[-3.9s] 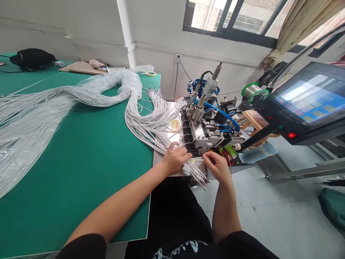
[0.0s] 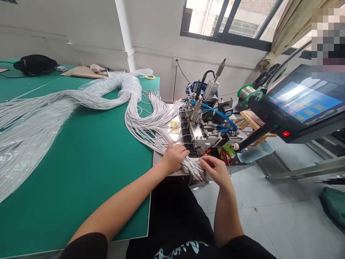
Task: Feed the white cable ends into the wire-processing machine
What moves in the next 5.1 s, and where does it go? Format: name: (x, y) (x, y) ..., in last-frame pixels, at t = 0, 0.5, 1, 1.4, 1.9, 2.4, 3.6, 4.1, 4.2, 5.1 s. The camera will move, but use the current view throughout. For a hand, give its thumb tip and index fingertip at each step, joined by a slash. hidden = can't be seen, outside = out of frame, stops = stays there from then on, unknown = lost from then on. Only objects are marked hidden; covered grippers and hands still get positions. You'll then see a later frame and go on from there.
white cable: (195, 159) (193, 160) (194, 155) (195, 154) (195, 156) (194, 157) (196, 152) stops
left hand: (180, 157)/(188, 153) (182, 157)/(188, 157) (185, 154)/(189, 153) (185, 152)/(188, 152) (182, 155)/(185, 157) (184, 156)/(186, 158) (183, 155)/(192, 152) (182, 158)/(192, 153) (182, 158)/(193, 153) (186, 153)/(193, 152)
right hand: (201, 161)/(199, 162) (196, 163)/(195, 164) (200, 157)/(199, 160) (201, 156)/(201, 160) (202, 154)/(202, 157) (201, 154)/(200, 157) (200, 151)/(202, 156) stops

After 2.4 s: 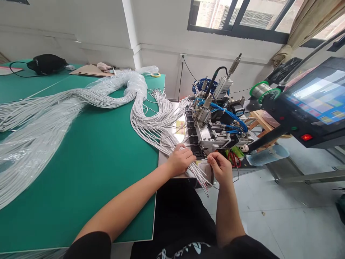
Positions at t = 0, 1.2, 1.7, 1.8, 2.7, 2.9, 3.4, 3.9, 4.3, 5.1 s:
white cable: (201, 160) (203, 154) (203, 154) (204, 154) (203, 154) (205, 153) (203, 154) (206, 154) (203, 154) hidden
left hand: (190, 158)/(192, 160) (189, 157)/(198, 154) (188, 159)/(198, 154) (188, 159)/(199, 154) (193, 155)/(199, 153) (197, 154)/(201, 152) (195, 156)/(199, 154) (192, 158)/(204, 154) (191, 159)/(199, 154) (191, 156)/(199, 153)
right hand: (209, 157)/(208, 160) (207, 153)/(209, 158) (207, 152)/(209, 157) (207, 153)/(209, 158) (207, 153)/(210, 159) (209, 152)/(210, 158) (207, 153)/(208, 158) (207, 152)/(208, 157) (211, 155)/(211, 159) (211, 171)/(211, 170)

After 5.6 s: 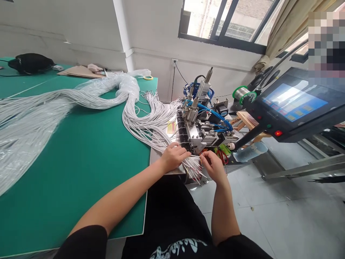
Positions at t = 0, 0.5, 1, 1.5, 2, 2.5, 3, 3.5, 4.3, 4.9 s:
left hand: (185, 154)/(189, 154) (184, 155)/(189, 155) (182, 156)/(190, 152) (184, 154)/(194, 151) (181, 157)/(188, 151) (181, 154)/(185, 148) (185, 153)/(191, 149) (187, 154)/(191, 150) (188, 155)/(191, 152) (188, 153)/(189, 153)
right hand: (202, 157)/(201, 159) (199, 151)/(198, 153) (197, 151)/(198, 155) (196, 150)/(198, 155) (198, 151)/(199, 156) (204, 154)/(203, 158) (197, 163)/(195, 160) (200, 156)/(199, 156) (198, 154)/(197, 155) (203, 151)/(200, 150)

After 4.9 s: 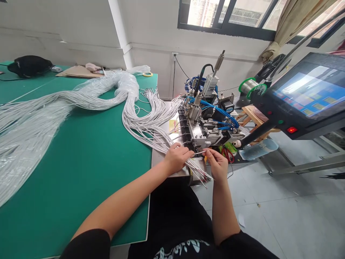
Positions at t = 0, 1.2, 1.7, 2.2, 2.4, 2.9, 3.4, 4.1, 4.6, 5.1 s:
left hand: (191, 154)/(192, 154) (185, 155)/(193, 151) (185, 156)/(197, 152) (183, 156)/(189, 153) (182, 157)/(188, 150) (185, 153)/(192, 152) (186, 154)/(192, 153) (186, 155)/(191, 153) (187, 156)/(194, 151) (191, 156)/(193, 153)
right hand: (207, 152)/(204, 150) (200, 150)/(202, 155) (200, 150)/(202, 155) (204, 152)/(203, 156) (207, 153)/(206, 158) (202, 161)/(202, 163) (200, 161)/(200, 164) (200, 160)/(199, 162) (203, 159)/(201, 156) (207, 154)/(206, 153)

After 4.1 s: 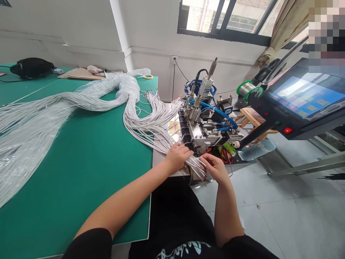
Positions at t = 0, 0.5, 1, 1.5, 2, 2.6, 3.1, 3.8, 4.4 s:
white cable: (196, 158) (199, 155) (200, 154) (197, 152) (197, 151) (199, 151) (198, 151) (195, 152) hidden
right hand: (200, 159)/(199, 161) (203, 158)/(201, 156) (207, 154)/(206, 153) (205, 150)/(201, 149) (201, 151)/(201, 155) (200, 150)/(202, 155) (200, 150)/(202, 155) (201, 150)/(202, 154) (206, 157)/(205, 158)

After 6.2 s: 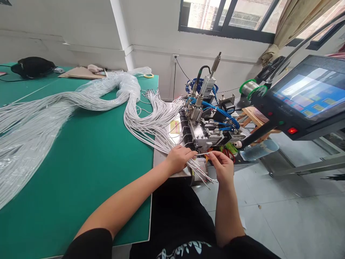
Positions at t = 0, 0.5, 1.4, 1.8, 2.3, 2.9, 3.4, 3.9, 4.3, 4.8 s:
left hand: (193, 157)/(196, 153) (192, 157)/(195, 155) (189, 159)/(193, 157) (189, 158)/(194, 156) (189, 155)/(191, 156) (185, 152)/(187, 155) (187, 151)/(190, 153) (189, 153)/(198, 152) (187, 154)/(197, 152) (185, 153)/(193, 151)
right hand: (210, 154)/(208, 153) (209, 154)/(208, 153) (208, 154)/(206, 154) (208, 153)/(206, 152) (207, 155)/(202, 154) (207, 150)/(204, 152) (202, 150)/(203, 155) (202, 150)/(201, 154) (201, 151)/(201, 154) (206, 158)/(205, 160)

